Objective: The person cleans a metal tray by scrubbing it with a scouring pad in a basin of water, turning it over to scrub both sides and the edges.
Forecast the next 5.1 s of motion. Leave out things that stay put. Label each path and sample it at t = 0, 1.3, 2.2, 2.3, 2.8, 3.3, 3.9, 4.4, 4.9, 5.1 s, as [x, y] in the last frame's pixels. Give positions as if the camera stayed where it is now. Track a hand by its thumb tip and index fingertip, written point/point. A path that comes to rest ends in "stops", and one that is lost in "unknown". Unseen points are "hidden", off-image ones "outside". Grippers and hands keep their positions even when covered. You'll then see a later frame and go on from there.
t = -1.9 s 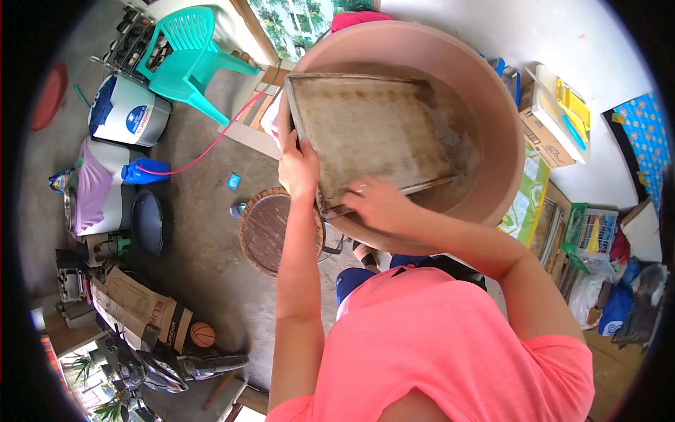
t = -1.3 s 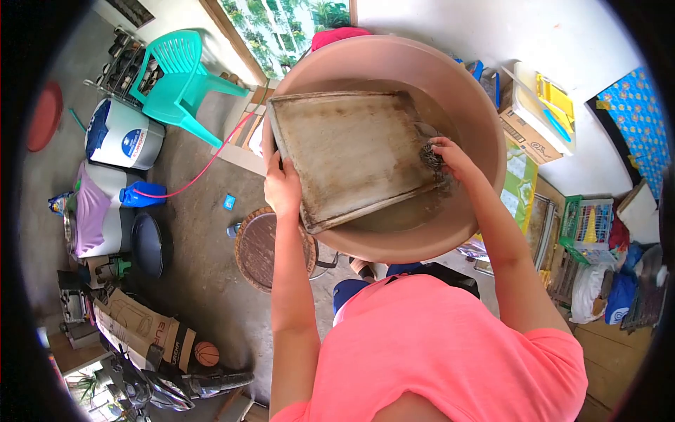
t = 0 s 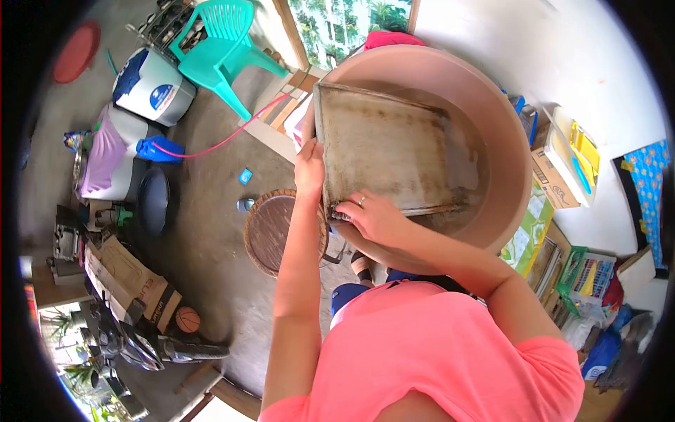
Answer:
steel wool scouring pad: [341, 212] [357, 218] [334, 209] [363, 211] [405, 200] [454, 175] [338, 194] [338, 208] [334, 185] [333, 168]
left hand: [318, 144]/[320, 140] [320, 144]/[319, 139] [321, 144]/[320, 138] [322, 146]/[321, 139] [321, 145]/[318, 140] [321, 144]/[318, 138] [319, 145]/[315, 136] [320, 143]/[319, 137] [328, 125]/[322, 121] [326, 123]/[324, 119]
right hand: [347, 211]/[341, 203] [355, 227]/[353, 220] [341, 224]/[332, 220] [364, 220]/[356, 216] [403, 207]/[397, 199] [451, 178]/[454, 167] [341, 195]/[333, 186] [348, 211]/[341, 210] [342, 183]/[334, 180] [340, 170]/[333, 168]

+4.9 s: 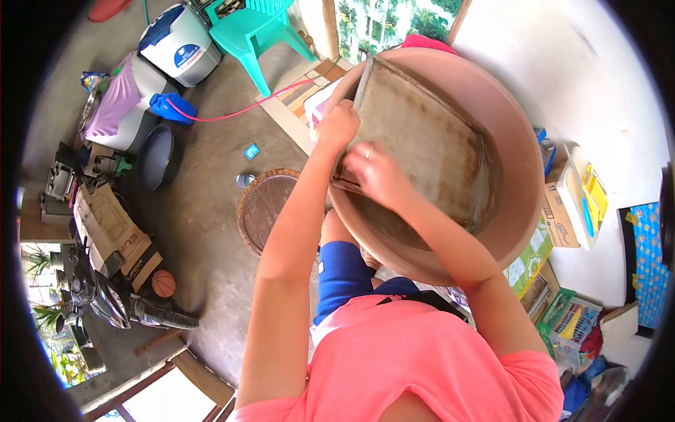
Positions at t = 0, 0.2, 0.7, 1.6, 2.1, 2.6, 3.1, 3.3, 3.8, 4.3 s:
steel wool scouring pad: [349, 169] [352, 151] [343, 162] [342, 167] [343, 165] [360, 184] [373, 182] [370, 182] [350, 177] [378, 186]
right hand: [358, 168]/[351, 163] [358, 155]/[352, 151] [351, 161]/[343, 159] [351, 172]/[344, 168] [355, 168]/[344, 162] [364, 193]/[359, 189] [371, 185]/[372, 177] [370, 193]/[366, 178] [358, 187]/[352, 179] [373, 191]/[371, 183]

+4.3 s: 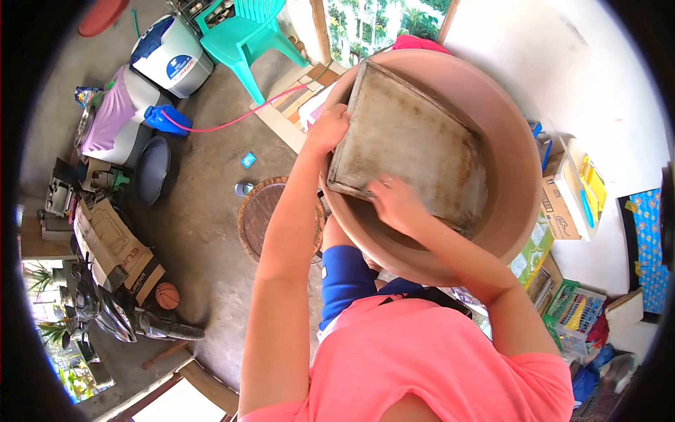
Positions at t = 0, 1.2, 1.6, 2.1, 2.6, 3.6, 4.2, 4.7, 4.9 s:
steel wool scouring pad: [377, 191] [387, 192] [437, 212] [363, 186] [350, 145] [444, 114] [459, 125] [425, 99] [471, 136]
left hand: [347, 113]/[347, 111] [345, 111]/[343, 108] [344, 113]/[343, 111] [345, 114]/[344, 110] [341, 100]/[344, 109] [353, 119]/[343, 109] stops
right hand: [371, 197]/[369, 188] [387, 200]/[384, 190] [435, 220]/[432, 209] [365, 198]/[358, 184] [351, 150]/[355, 143] [442, 113]/[445, 108] [458, 128]/[459, 121] [424, 100]/[424, 96] [467, 132]/[471, 130]

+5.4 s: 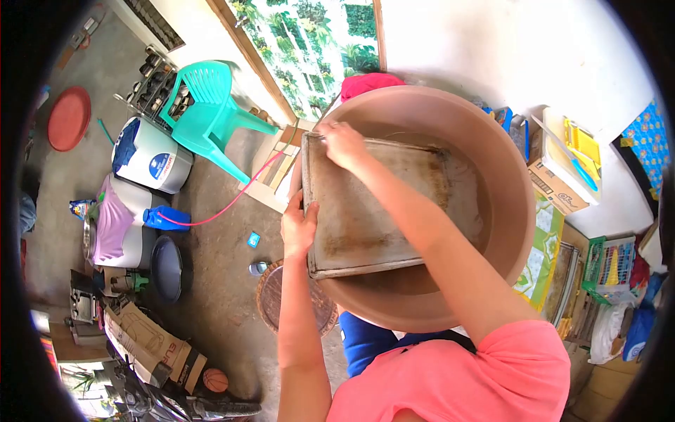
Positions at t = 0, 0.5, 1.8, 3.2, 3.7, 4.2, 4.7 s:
steel wool scouring pad: [329, 137] [344, 134] [383, 153] [434, 166] [443, 175] [441, 158] [446, 168]
right hand: [332, 139]/[326, 132] [344, 138]/[336, 132] [375, 156]/[379, 148] [421, 163]/[433, 163] [433, 175]/[438, 169] [444, 165]/[441, 157] [452, 174]/[448, 167]

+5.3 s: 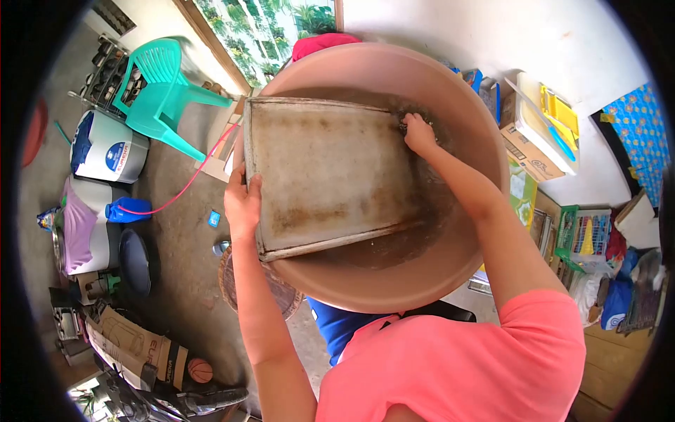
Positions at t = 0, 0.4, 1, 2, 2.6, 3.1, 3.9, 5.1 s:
steel wool scouring pad: [405, 123] [414, 179] [283, 103] [289, 93] [276, 241] [306, 238] hidden hidden
left hand: [258, 173]/[248, 164] [258, 175]/[247, 164] [259, 176]/[247, 166] [261, 178]/[247, 167] [249, 174]/[246, 162] stops
right hand: [409, 132]/[406, 121] [422, 187]/[414, 179] [284, 113]/[277, 104] [284, 103]/[285, 100] [291, 256]/[278, 243] [314, 251]/[303, 238] [428, 209]/[427, 202] [427, 182]/[425, 179]

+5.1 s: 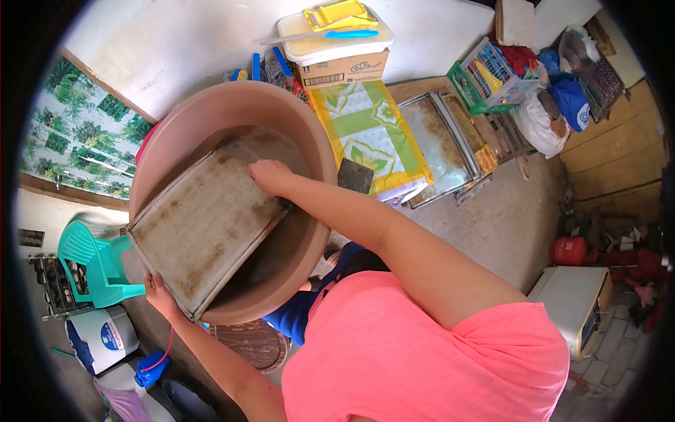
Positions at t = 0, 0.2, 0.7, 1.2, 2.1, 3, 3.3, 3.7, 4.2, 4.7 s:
stained rectangular metal tray: [207, 224] [208, 222] [208, 222] [207, 225] [200, 233] [195, 234] stops
steel wool scouring pad: hidden hidden hidden hidden [265, 220] [187, 295] [192, 265] [171, 252] [183, 307] [220, 151]
right hand: [255, 178]/[256, 176] [248, 176]/[254, 161] [262, 199]/[264, 174] [282, 216]/[282, 197] [266, 220]/[266, 219] [193, 299]/[188, 296] [199, 263]/[189, 261] [181, 250]/[167, 244] [189, 296]/[178, 299] [220, 154]/[216, 150]

